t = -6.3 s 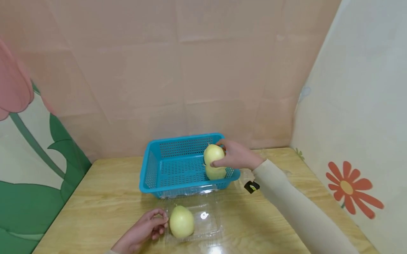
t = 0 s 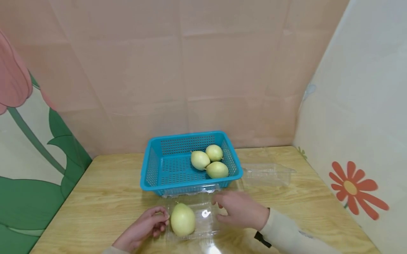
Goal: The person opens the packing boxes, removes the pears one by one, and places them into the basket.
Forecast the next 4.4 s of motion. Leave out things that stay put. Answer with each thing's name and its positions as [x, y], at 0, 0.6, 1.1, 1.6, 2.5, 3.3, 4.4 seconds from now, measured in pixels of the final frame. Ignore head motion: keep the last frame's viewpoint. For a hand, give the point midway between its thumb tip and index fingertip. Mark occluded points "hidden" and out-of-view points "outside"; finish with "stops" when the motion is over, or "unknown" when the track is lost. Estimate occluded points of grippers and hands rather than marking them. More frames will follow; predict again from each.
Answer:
pale yellow pear: [183, 220] [183, 220] [184, 219] [184, 219] [182, 216] [185, 217] [200, 216]
clear plastic clamshell box: [195, 213] [196, 213] [196, 212] [196, 212] [196, 212] [196, 212] [186, 213]
right hand: [222, 211] [202, 212] [193, 221] [192, 221] [191, 221] [196, 225] [208, 219]

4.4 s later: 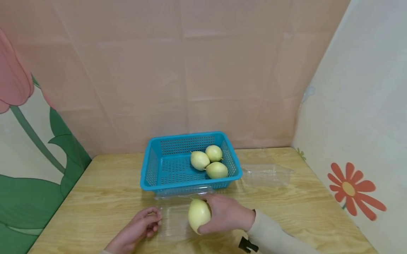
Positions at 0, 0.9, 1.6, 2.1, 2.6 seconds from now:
pale yellow pear: [199, 216] [224, 207] [219, 175] [210, 163] [199, 161]
right hand: [208, 219] [232, 209] [229, 176] [218, 163] [207, 161]

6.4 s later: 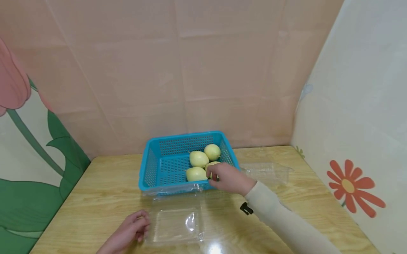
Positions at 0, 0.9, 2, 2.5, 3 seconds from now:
clear plastic clamshell box: hidden [147, 218] [113, 220] [116, 205] [122, 194]

